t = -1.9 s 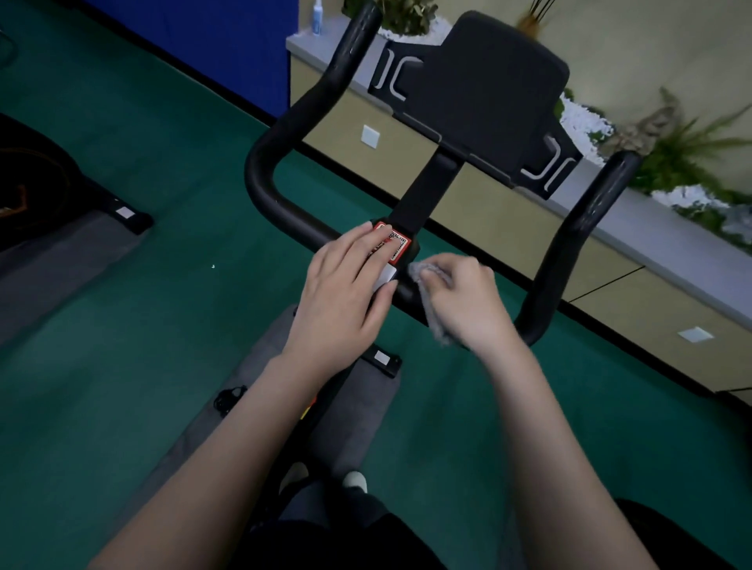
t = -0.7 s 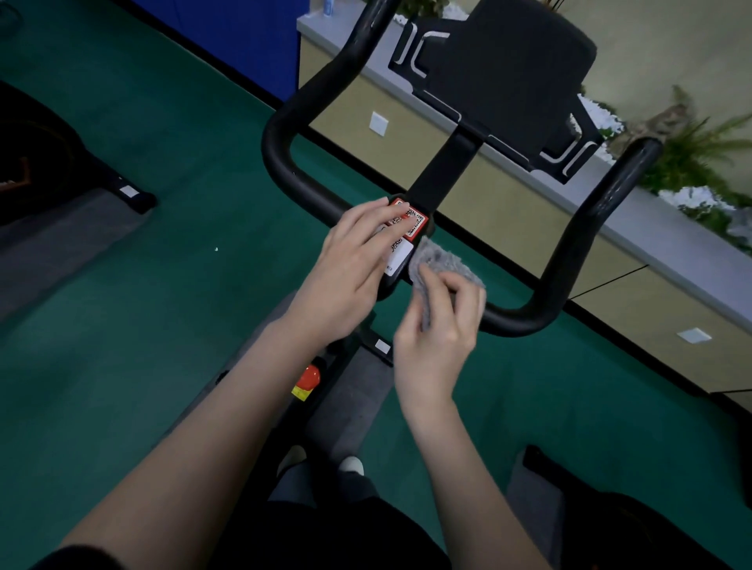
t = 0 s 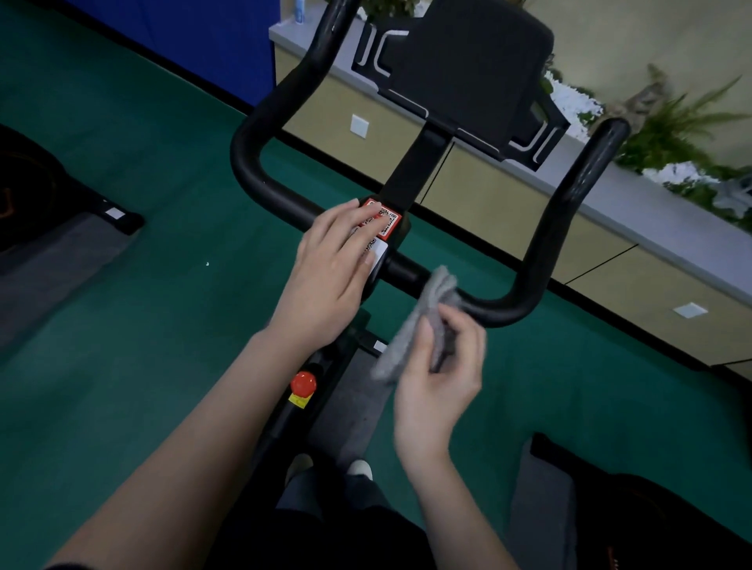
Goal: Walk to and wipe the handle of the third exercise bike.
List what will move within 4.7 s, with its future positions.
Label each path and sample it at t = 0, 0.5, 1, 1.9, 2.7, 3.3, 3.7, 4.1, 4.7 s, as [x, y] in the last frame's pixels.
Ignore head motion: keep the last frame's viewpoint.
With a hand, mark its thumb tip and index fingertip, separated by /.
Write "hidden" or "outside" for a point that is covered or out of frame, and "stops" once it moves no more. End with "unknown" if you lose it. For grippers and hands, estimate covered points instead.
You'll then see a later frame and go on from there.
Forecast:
gray cleaning cloth: [423, 323] [375, 317] [398, 329] [429, 347] [499, 309] [483, 284] [490, 304] [485, 294] [519, 283]
left hand: [368, 249]/[382, 215] [366, 248]/[383, 215] [365, 249]/[382, 215] [434, 284]/[436, 266] [444, 293]/[437, 265] stops
right hand: [426, 322]/[432, 307] [385, 302]/[397, 290] [401, 321]/[413, 303] [439, 330]/[443, 321] [490, 322]/[484, 311] [478, 276]/[466, 281] [455, 277]/[457, 282] [480, 278]/[478, 288] [526, 286]/[521, 275]

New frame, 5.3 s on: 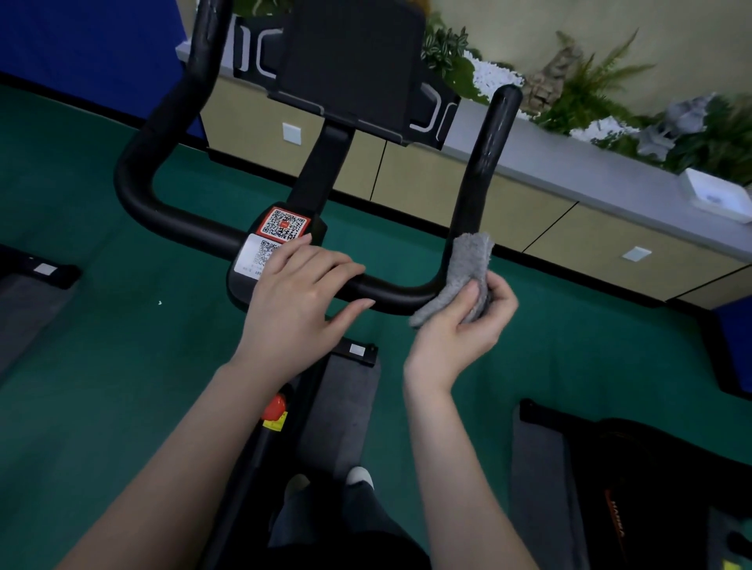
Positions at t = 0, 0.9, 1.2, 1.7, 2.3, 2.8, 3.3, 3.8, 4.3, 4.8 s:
gray cleaning cloth: [463, 276] [477, 263] [474, 263] [460, 218] [455, 236] [442, 232] [485, 218] [468, 260] [468, 247] [487, 210]
left hand: [368, 291]/[355, 266] [425, 285]/[404, 263] [441, 283]/[420, 270] [442, 284]/[427, 273] [449, 281]/[433, 273] [449, 281]/[433, 273] [457, 254]/[435, 250] [476, 244]/[461, 213] [472, 244]/[457, 214] [479, 216]/[456, 192]
right hand: [476, 287]/[481, 276] [487, 260]/[485, 248] [481, 255]/[476, 246] [465, 226]/[456, 213] [434, 247]/[431, 251] [433, 231]/[431, 236] [493, 223]/[493, 209] [474, 243]/[459, 235] [470, 224]/[456, 214] [490, 207]/[494, 202]

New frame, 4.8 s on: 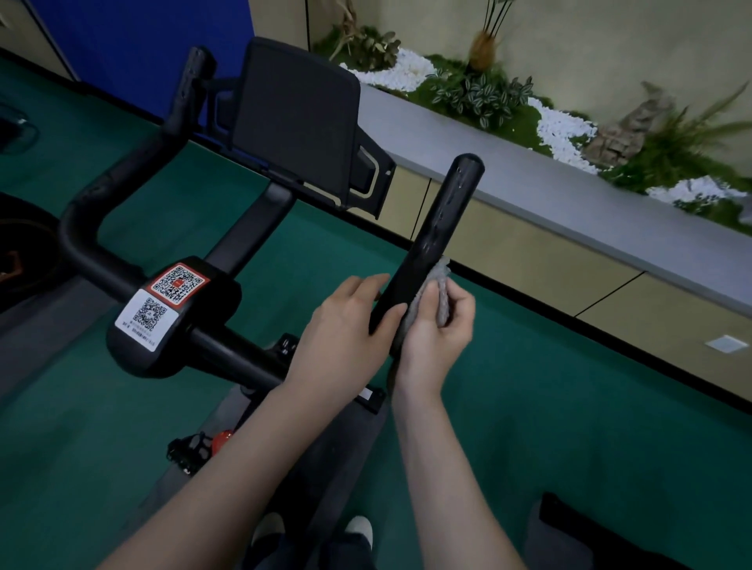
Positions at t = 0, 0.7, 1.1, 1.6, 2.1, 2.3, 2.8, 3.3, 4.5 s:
gray cleaning cloth: [430, 291] [438, 232] [413, 244] [409, 248] [406, 234] [399, 251] [422, 205] [441, 153] [447, 264]
left hand: [402, 301]/[389, 268] [406, 301]/[396, 271] [406, 301]/[396, 273] [405, 299]/[394, 270] [407, 301]/[394, 273] [407, 301]/[393, 270] [408, 299]/[395, 270] [430, 264]/[417, 227] [428, 266]/[418, 230]
right hand: [435, 289]/[438, 284] [426, 235]/[426, 224] [405, 245]/[403, 240] [399, 244]/[396, 244] [392, 247]/[390, 244] [386, 256]/[388, 258] [407, 207]/[411, 207] [434, 145]/[433, 146] [457, 232]/[440, 230]

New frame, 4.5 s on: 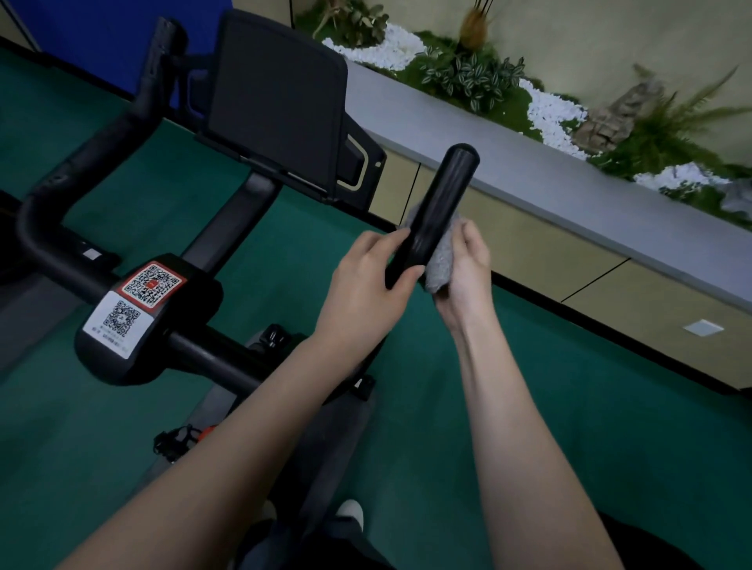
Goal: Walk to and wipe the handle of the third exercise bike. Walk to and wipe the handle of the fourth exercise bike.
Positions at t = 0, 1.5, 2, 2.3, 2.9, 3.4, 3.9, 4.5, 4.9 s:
gray cleaning cloth: [438, 259] [458, 402] [533, 518] [626, 542] [730, 551] [733, 431] [680, 319] [703, 249] [642, 202]
left hand: [419, 263]/[408, 225] [411, 341]/[409, 285] [482, 445]/[494, 378] [538, 455]/[537, 388] [611, 462]/[597, 398] [621, 378]/[607, 333] [576, 304]/[551, 275] [593, 265]/[559, 248] [549, 238]/[517, 227]
right hand: [449, 226]/[432, 224] [460, 381]/[459, 371] [545, 494]/[541, 485] [636, 519]/[631, 511] [740, 534]/[731, 521] [742, 418]/[733, 411] [683, 306]/[676, 300] [696, 238]/[698, 233] [637, 194]/[634, 192]

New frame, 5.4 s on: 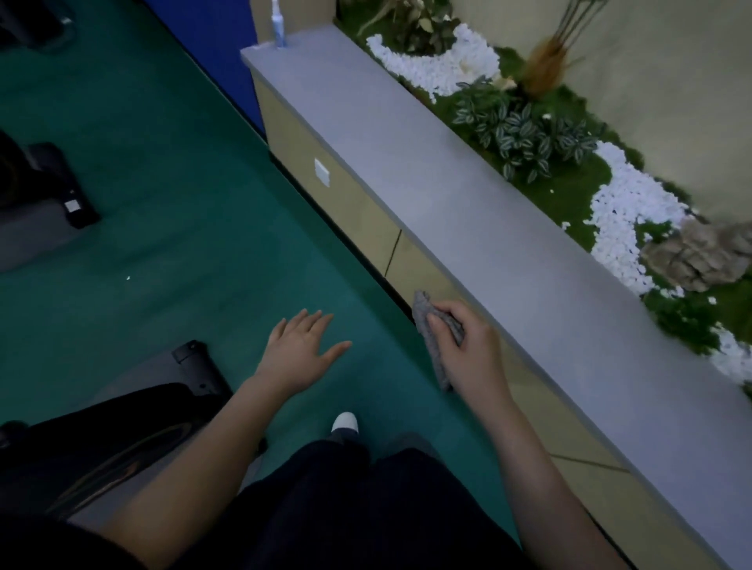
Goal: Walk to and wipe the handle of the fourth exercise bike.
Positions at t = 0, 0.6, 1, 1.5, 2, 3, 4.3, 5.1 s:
gray cleaning cloth: [432, 334] [364, 166] [338, 100] [209, 45] [97, 16] outside outside outside
left hand: [346, 340]/[329, 310] [275, 233]/[248, 226] [269, 170]/[242, 171] [176, 125]/[151, 130] [82, 115]/[57, 129] outside outside outside
right hand: [430, 316]/[421, 309] [356, 153]/[349, 150] [328, 91]/[322, 89] [198, 33]/[194, 35] [84, 8]/[78, 9] outside outside outside

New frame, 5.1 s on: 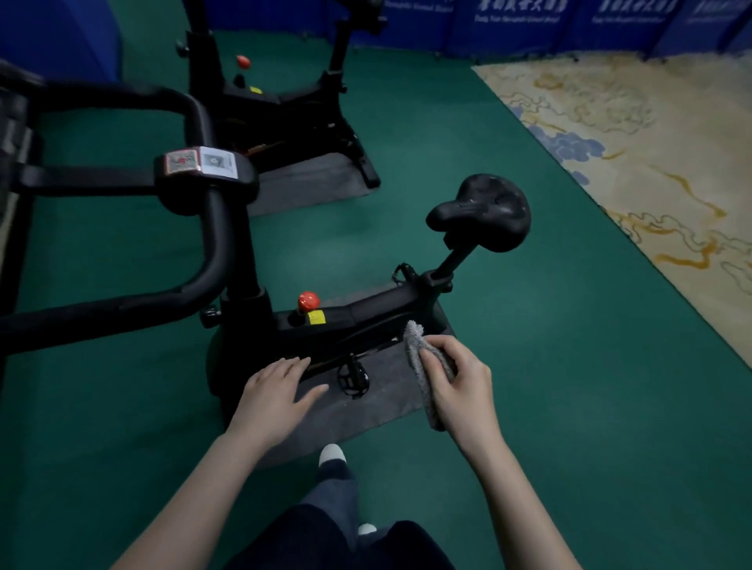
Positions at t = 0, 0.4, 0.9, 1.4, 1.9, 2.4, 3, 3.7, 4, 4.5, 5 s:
gray cleaning cloth: [423, 368] [359, 295] [290, 233] [225, 212] [44, 253] outside outside outside outside outside outside
left hand: [325, 382]/[307, 351] [276, 357]/[255, 335] [237, 352]/[203, 343] [186, 366]/[130, 377] outside outside outside outside outside outside outside
right hand: [423, 351]/[416, 347] [359, 283]/[349, 276] [285, 222]/[274, 216] [215, 203]/[202, 199] [31, 247]/outside outside outside outside outside outside outside

